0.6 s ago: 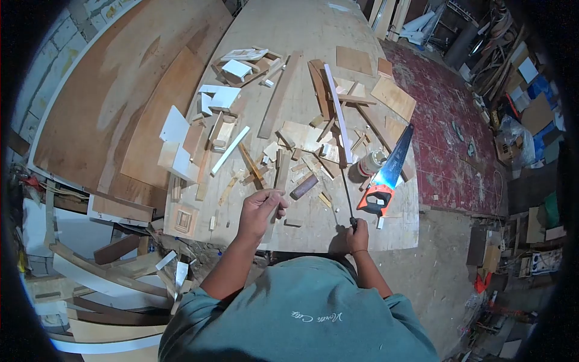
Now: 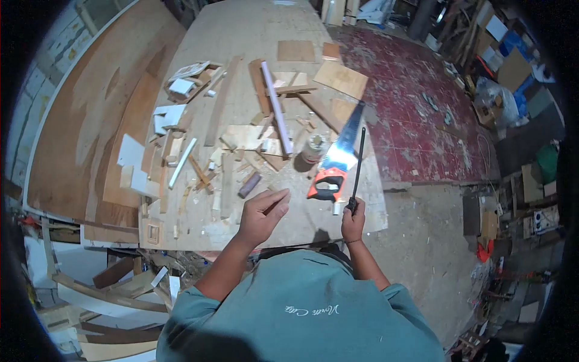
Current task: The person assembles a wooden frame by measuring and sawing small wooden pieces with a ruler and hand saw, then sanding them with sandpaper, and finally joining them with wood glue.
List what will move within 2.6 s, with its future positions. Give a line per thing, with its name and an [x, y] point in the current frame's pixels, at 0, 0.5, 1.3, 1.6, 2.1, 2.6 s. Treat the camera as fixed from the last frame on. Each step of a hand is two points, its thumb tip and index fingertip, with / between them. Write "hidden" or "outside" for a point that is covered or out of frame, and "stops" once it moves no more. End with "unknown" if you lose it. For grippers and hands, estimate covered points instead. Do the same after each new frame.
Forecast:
long metal file with black handle: [358, 170] [412, 186] [401, 197] [397, 191] [393, 190] [386, 200]
left hand: [287, 206]/[287, 191] [394, 194]/[394, 187] [388, 196]/[388, 191] stops
right hand: [347, 208]/[352, 199] [409, 211]/[409, 209] [405, 218]/[405, 211] [403, 209]/[401, 201] [400, 201]/[395, 199] [388, 202]/[385, 199]

